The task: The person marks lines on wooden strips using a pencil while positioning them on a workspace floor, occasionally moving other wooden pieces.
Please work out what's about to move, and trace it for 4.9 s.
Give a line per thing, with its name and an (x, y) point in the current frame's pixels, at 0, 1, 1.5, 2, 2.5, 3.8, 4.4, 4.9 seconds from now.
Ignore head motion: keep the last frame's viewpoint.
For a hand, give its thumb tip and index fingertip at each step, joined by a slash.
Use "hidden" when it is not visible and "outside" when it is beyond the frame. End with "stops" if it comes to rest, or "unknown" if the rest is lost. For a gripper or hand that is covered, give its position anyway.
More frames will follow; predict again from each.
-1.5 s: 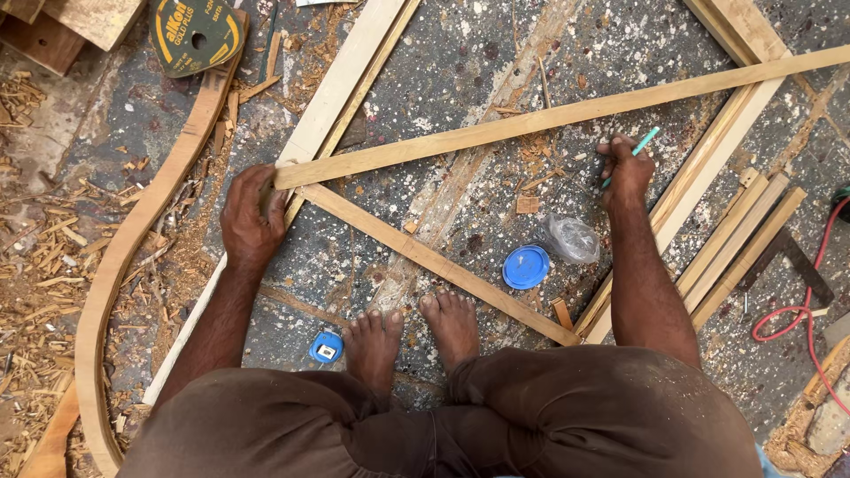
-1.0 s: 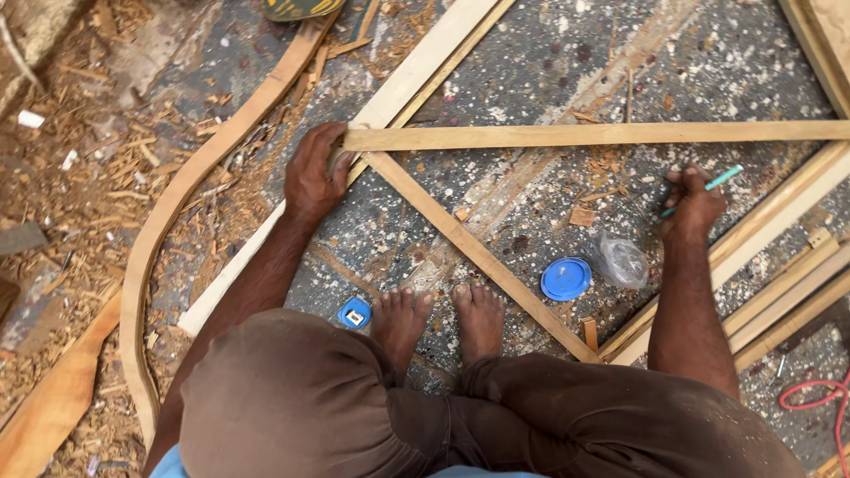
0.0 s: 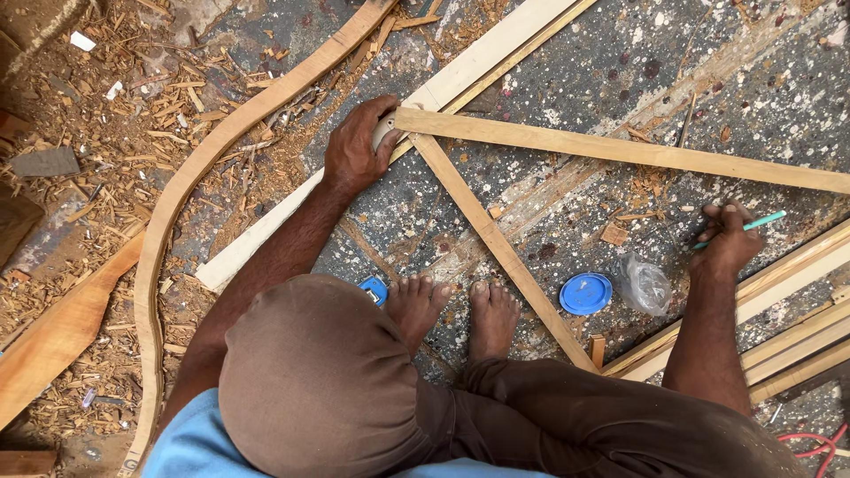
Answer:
teal pencil: (746, 227) (746, 227) (743, 227) (742, 226) (744, 228) (746, 228) (753, 239) (754, 244)
long straight wooden strip: (631, 153) (624, 151) (628, 153) (626, 152) (624, 153) (620, 147) (602, 143) (597, 140)
right hand: (729, 212)/(730, 200) (726, 213)/(728, 202) (726, 213)/(729, 202) (724, 213)/(729, 201) (726, 214)/(730, 202) (731, 210)/(733, 202) (735, 221)/(735, 212) (734, 228)/(737, 218)

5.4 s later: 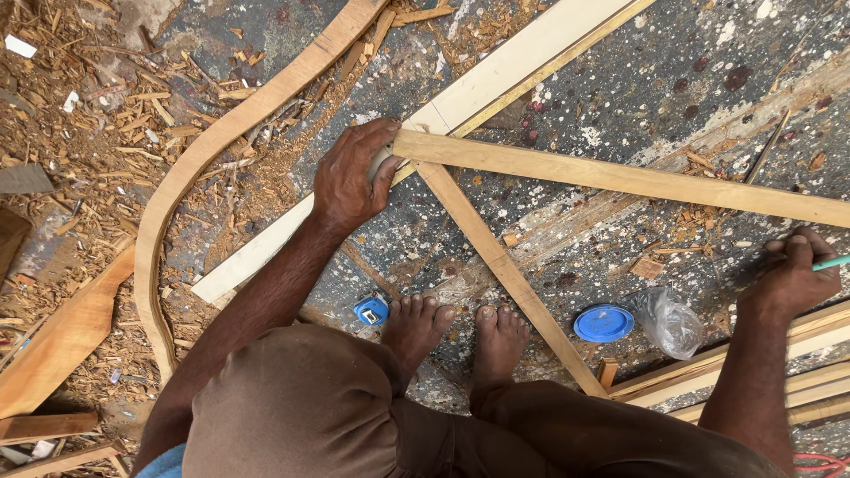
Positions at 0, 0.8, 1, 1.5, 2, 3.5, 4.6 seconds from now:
long straight wooden strip: (640, 182) (635, 203) (633, 203) (640, 199) (634, 192) stops
left hand: (397, 155)/(391, 129) (396, 159)/(390, 138) (399, 160)/(392, 139) (391, 164)/(388, 148) (393, 171)/(399, 154) stops
right hand: (795, 245)/(803, 233) (782, 246)/(789, 237) (780, 245)/(786, 238) (783, 243)/(785, 235) (792, 246)/(798, 237) (786, 244)/(790, 239) (784, 240)/(788, 233)

